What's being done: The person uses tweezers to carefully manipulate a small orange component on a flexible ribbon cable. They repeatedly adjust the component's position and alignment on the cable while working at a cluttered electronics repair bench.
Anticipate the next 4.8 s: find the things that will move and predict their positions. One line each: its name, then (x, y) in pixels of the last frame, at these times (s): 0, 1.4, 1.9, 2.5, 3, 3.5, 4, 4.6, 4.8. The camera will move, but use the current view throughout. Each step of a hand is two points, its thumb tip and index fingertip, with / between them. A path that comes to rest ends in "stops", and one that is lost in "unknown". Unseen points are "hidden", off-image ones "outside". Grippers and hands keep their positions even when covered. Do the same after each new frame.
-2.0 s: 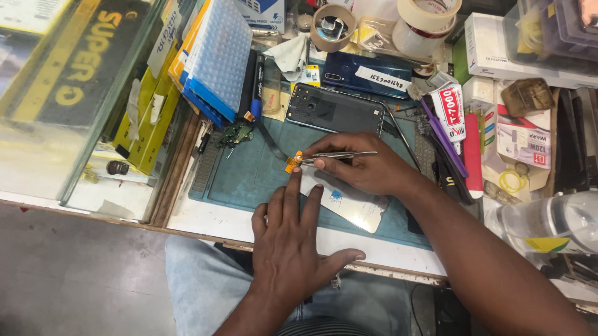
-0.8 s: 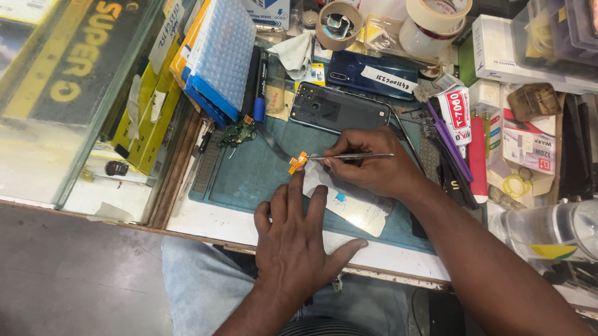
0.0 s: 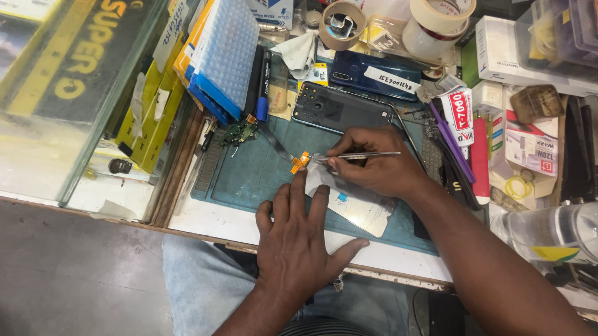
metal tweezers: (359, 155) (347, 161) stops
right hand: (332, 165)/(334, 158) (323, 168)/(326, 164) stops

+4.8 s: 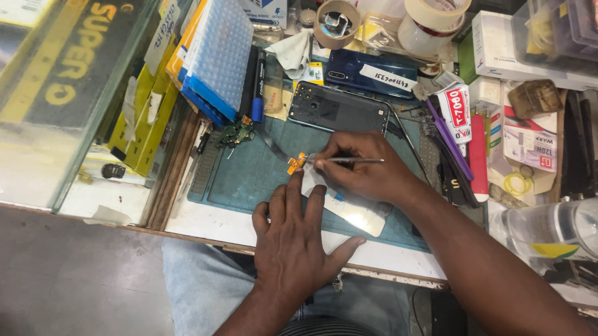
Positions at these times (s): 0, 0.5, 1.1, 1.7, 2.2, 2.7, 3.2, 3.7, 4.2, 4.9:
metal tweezers: (344, 160) (343, 161) (342, 159) (344, 159) (350, 151) (356, 145) (359, 155) (357, 154) (358, 151) (369, 139)
black ribbon cable with orange component: (279, 152) (279, 152) (279, 152) (279, 152) (280, 149) (319, 172) stops
left hand: (361, 238)/(315, 186) (361, 237)/(315, 187) (360, 238)/(314, 187) (361, 238)/(315, 185) (344, 222)/(294, 183) (344, 232)/(312, 205) (345, 231)/(309, 204) (343, 230)/(307, 200) (343, 229)/(308, 198) (344, 230)/(310, 203)
right hand: (321, 167)/(325, 163) (319, 165)/(324, 162) (319, 164)/(324, 160) (320, 165)/(326, 163) (325, 157)/(330, 151) (328, 147)/(331, 145) (334, 169)/(333, 163) (329, 168)/(332, 164) (331, 164)/(332, 161) (345, 134)/(342, 146)

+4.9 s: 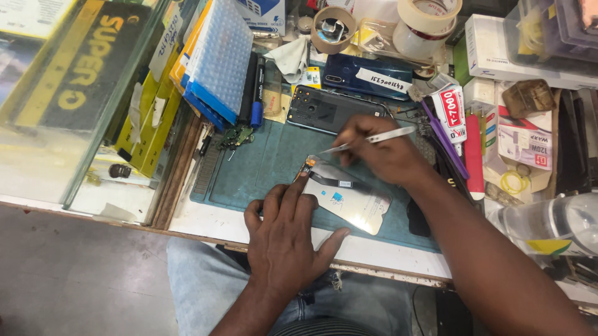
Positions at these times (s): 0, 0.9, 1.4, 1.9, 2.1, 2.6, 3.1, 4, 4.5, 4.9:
metal tweezers: (367, 141) (376, 130) (363, 157) (365, 159) (366, 165) (365, 160) (361, 164) (362, 167) (356, 169) (356, 172)
right hand: (343, 136)/(341, 148) (345, 133)/(333, 127) (336, 170)/(335, 163) (337, 171)/(339, 164) (338, 175)/(343, 169) (335, 171)/(340, 165) (335, 172)/(339, 168) (331, 175)/(339, 171) (330, 176)/(335, 171) (328, 179)/(333, 173)

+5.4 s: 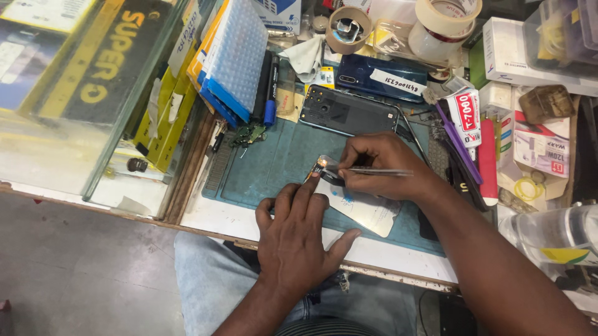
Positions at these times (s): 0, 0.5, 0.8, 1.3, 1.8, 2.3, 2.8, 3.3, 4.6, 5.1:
left hand: (354, 231)/(320, 202) (355, 232)/(322, 202) (354, 232)/(321, 202) (354, 233)/(320, 203) (353, 232)/(320, 203) (352, 231)/(319, 203) (352, 232)/(321, 202) (354, 233)/(320, 200) (360, 237)/(321, 204) (360, 251)/(309, 185)
right hand: (340, 178)/(350, 175) (341, 174)/(349, 169) (341, 173)/(350, 170) (337, 175)/(342, 169) (335, 181)/(344, 176) (335, 189)/(342, 180) (339, 191)/(345, 183) (336, 184)/(339, 177) (343, 191)/(349, 184) (342, 189)/(345, 182)

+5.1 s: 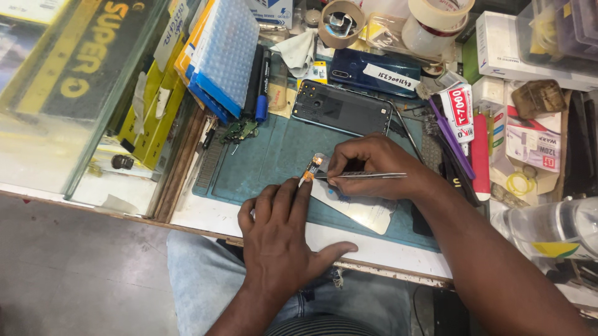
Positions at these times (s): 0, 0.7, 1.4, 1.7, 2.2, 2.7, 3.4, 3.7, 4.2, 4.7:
left hand: (354, 247)/(302, 182) (350, 286)/(307, 178) (343, 278)/(308, 180) (345, 269)/(308, 179) (340, 281)/(310, 181) stops

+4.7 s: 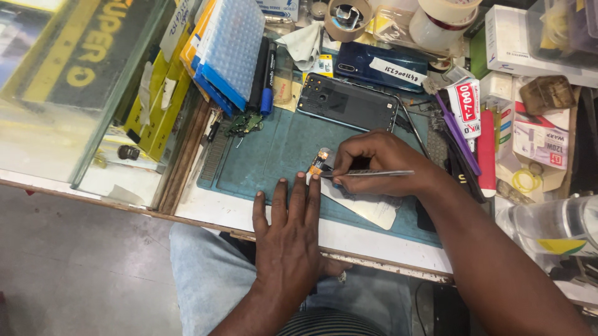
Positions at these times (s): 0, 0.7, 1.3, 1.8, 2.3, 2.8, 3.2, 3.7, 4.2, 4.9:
metal tweezers: (369, 174) (366, 174) (367, 171) (363, 170) (363, 171) (369, 172) (368, 171) (364, 171) (368, 171) (368, 158)
right hand: (338, 185)/(344, 178) (337, 183)/(341, 176) (338, 183)/(340, 177) (335, 180)/(336, 173) (336, 178)/(338, 174) (338, 184)/(341, 178) (336, 181)/(342, 177) (336, 179)/(339, 175) (338, 182)/(344, 176) (337, 165)/(341, 161)

